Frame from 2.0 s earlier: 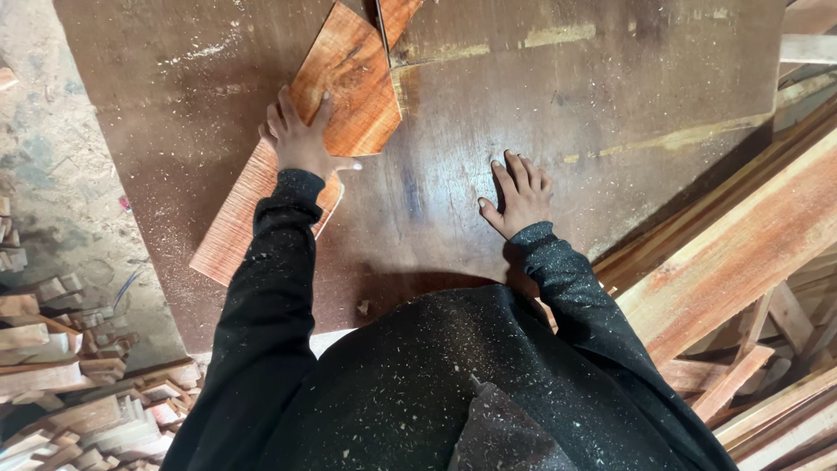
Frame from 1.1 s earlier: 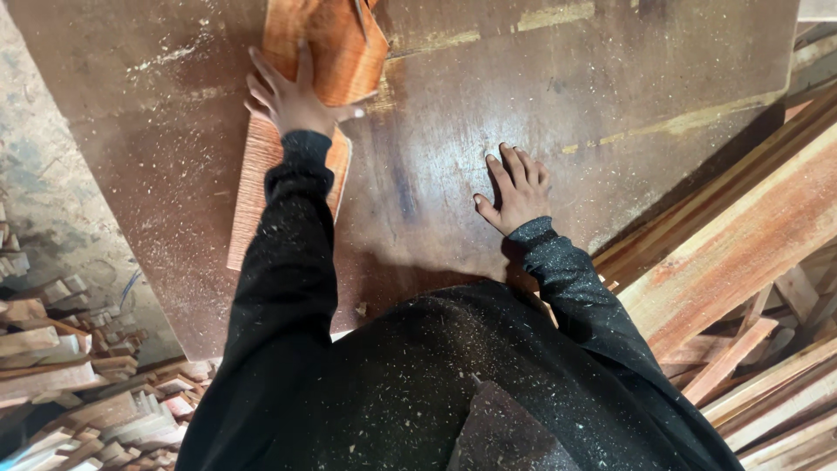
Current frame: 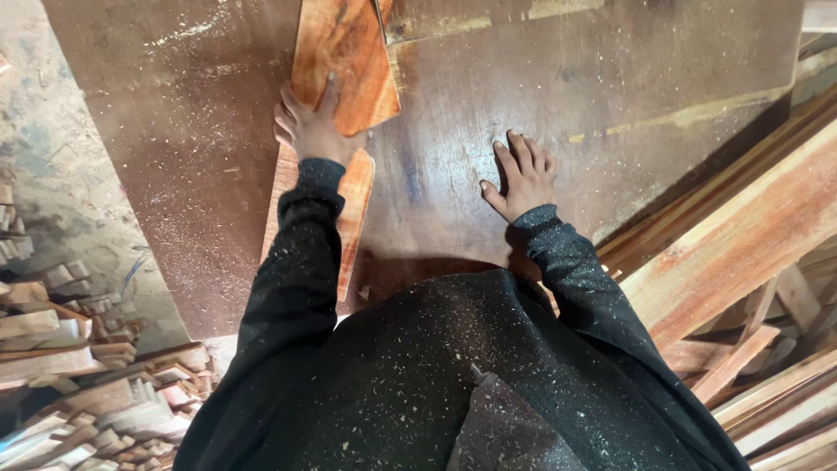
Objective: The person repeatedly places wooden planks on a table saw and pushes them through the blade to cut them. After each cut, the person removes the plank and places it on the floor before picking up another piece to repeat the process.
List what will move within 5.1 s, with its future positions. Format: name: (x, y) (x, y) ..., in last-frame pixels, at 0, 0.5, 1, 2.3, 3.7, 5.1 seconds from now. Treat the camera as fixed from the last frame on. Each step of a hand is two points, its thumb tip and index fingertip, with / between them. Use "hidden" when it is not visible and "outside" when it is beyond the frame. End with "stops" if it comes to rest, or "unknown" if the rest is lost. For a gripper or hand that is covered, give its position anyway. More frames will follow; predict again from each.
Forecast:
orange wooden plank with curved cut edge: (332, 136) (343, 139) (342, 108) (357, 125) (377, 122) (384, 97)
left hand: (367, 139)/(329, 77) (381, 137)/(346, 85) (378, 91)/(329, 31) (393, 104)/(345, 51) (362, 101)/(346, 73) (362, 64)/(340, 38)
right hand: (483, 185)/(500, 145) (485, 184)/(501, 144) (484, 184)/(500, 146) (477, 184)/(497, 149) (442, 269)/(437, 220) (472, 222)/(459, 175)

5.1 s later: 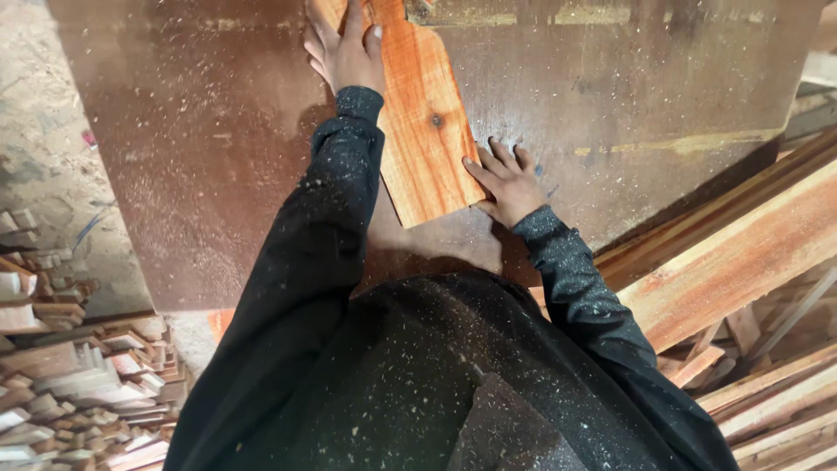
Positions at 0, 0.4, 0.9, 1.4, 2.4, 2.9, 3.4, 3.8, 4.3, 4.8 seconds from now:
orange wooden plank with curved cut edge: (396, 72) (345, 147) (582, 60) outside outside (328, 101) (446, 350) (394, 418) hidden hidden
left hand: (374, 32)/(354, 0) (374, 164)/(327, 149) (445, 197)/(418, 163) (391, 202)/(355, 174) (423, 188)/(386, 162) (428, 272)/(391, 243) (463, 359)/(464, 340) (524, 445)/(523, 424) (534, 461)/(540, 446) outside
right hand: (474, 214)/(467, 164) (407, 196)/(422, 137) (593, 72)/(653, 30) outside outside (411, 125)/(395, 112) (454, 335)/(454, 334) (391, 406)/(391, 400) outside/(334, 469) (394, 345)/(394, 341)

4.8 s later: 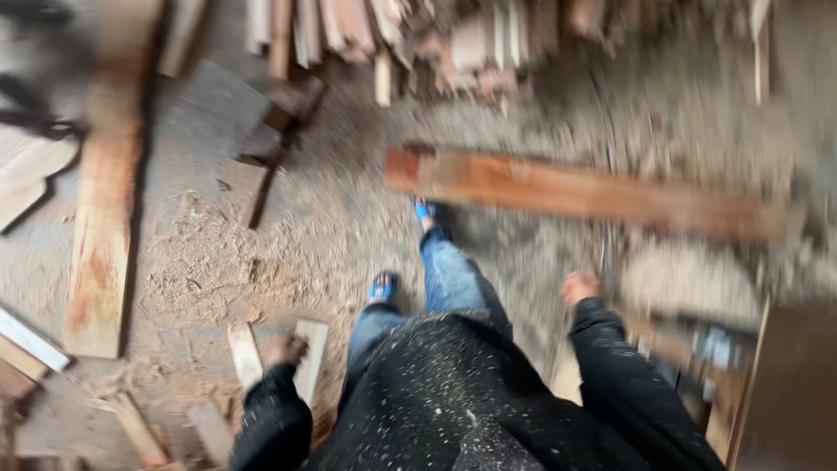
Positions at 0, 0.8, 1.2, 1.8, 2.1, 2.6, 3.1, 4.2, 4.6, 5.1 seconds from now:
left hand: (309, 329)/(311, 332) (575, 231)/(565, 232) (719, 347)/(720, 346) (815, 458)/(818, 465) outside outside (818, 441)/outside outside outside outside
right hand: (570, 267)/(570, 266) outside outside outside outside outside/(694, 466) (765, 438)/(766, 458) outside outside outside

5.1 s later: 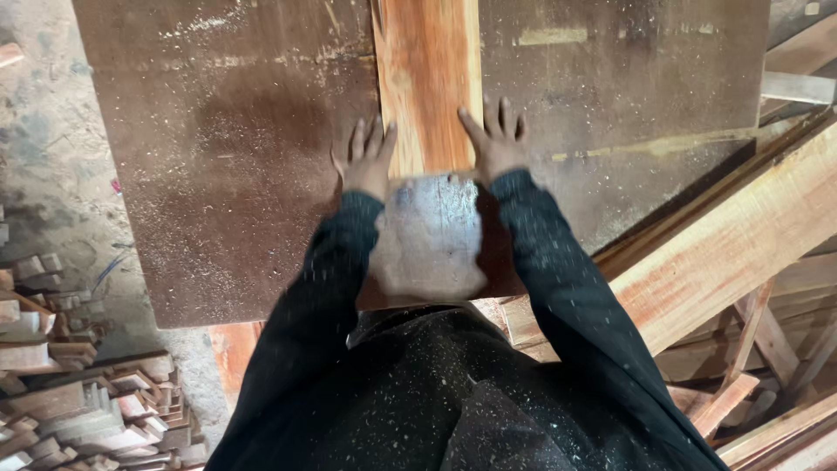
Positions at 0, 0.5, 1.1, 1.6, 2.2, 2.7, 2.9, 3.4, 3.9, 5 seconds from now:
yellow-orange wooden plank with knot: (428, 39) (424, 113) (446, 133) (433, 114) (449, 176) (434, 173) (436, 180) (449, 161) (452, 94) (441, 62)
left hand: (411, 189)/(393, 126) (411, 269)/(391, 220) (359, 195)/(349, 138) (361, 186)/(339, 119) (413, 324)/(389, 271) (442, 337)/(428, 291) (442, 339)/(428, 302) (439, 305)/(425, 259) (416, 262)/(413, 209) (407, 222)/(402, 171)
right hand: (450, 186)/(462, 109) (446, 264)/(461, 207) (430, 201)/(439, 135) (418, 175)/(423, 108) (454, 216)/(452, 180) (455, 336)/(460, 272) (457, 337)/(461, 286) (453, 298)/(459, 253) (459, 262)/(478, 195) (454, 225)/(461, 157)

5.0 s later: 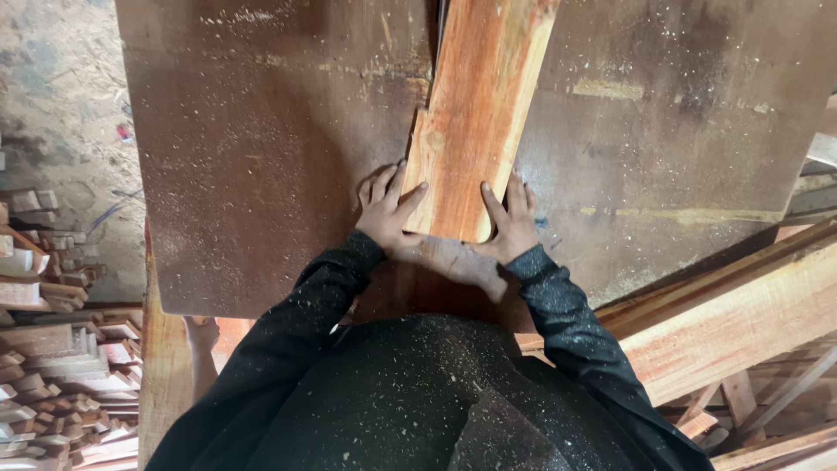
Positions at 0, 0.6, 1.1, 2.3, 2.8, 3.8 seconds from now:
yellow-orange wooden plank with knot: (484, 85) (480, 90) (478, 99) (466, 67) (472, 196) (420, 147)
left hand: (422, 236)/(426, 186) (381, 224)/(400, 170) (335, 197)/(359, 146) (372, 158)/(360, 84) (377, 217)/(355, 179) (400, 203)/(405, 121)
right hand: (467, 245)/(486, 182) (427, 239)/(463, 180) (421, 218)/(449, 158) (462, 146)/(473, 58) (498, 229)/(533, 177) (520, 280)/(520, 215)

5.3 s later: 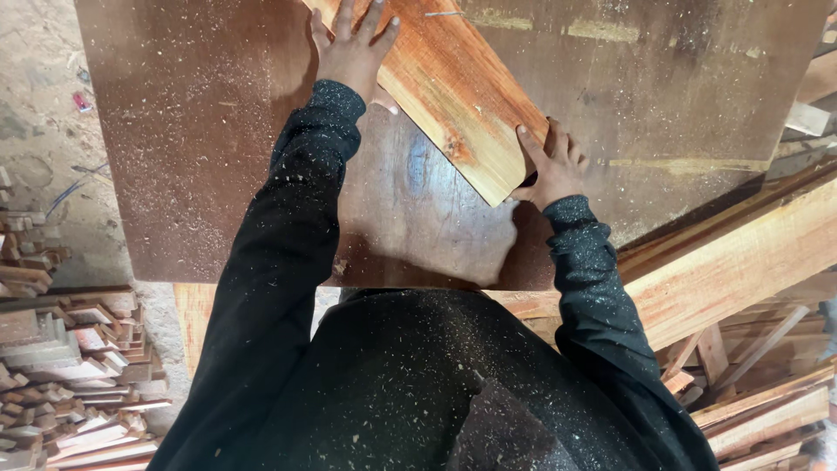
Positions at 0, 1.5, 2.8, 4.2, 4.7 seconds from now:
yellow-orange wooden plank with knot: (421, 65) (223, 48) (276, 74) (275, 22) (295, 69)
left hand: (390, 113)/(395, 21) (277, 102)/(287, 9) (332, 111)/(311, 31) (319, 71)/outside (345, 104)/(325, 32)
right hand: (517, 201)/(520, 131) (485, 209)/(509, 181) (485, 196)/(510, 170) (485, 192)/(512, 164) (490, 188)/(517, 164)

